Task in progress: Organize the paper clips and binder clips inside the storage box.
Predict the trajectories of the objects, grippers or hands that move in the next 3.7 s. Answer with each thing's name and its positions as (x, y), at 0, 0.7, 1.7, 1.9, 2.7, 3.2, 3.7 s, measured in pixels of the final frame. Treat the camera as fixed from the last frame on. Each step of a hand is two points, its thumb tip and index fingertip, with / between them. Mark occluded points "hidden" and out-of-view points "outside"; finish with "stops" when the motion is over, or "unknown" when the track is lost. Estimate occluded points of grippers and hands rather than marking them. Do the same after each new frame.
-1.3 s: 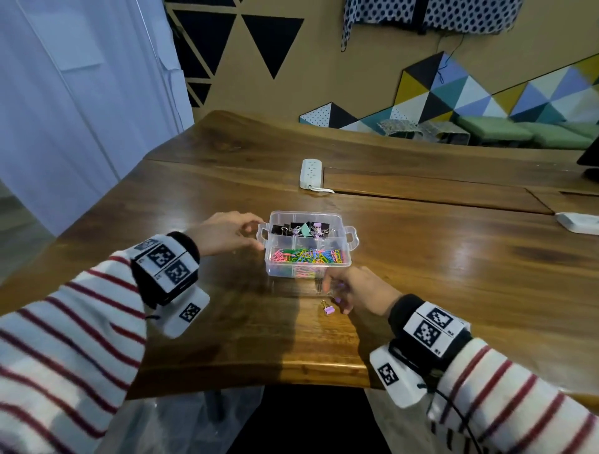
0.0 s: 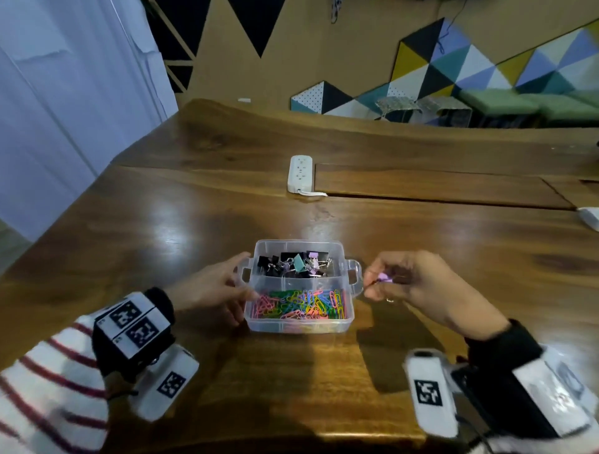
small purple binder clip: (383, 278) hidden (288, 288) (288, 288) hidden hidden hidden
left hand: (258, 291)/(254, 249) (258, 293)/(260, 254) (259, 309)/(250, 265) (261, 307)/(251, 263) (259, 296)/(257, 263) (260, 296)/(254, 265) (253, 283)/(250, 287)
right hand: (365, 302)/(366, 295) (308, 254)/(305, 255) (302, 323)/(283, 297) (310, 324)/(291, 310) (310, 277)/(295, 262) (336, 293)/(317, 264) (352, 288)/(354, 296)

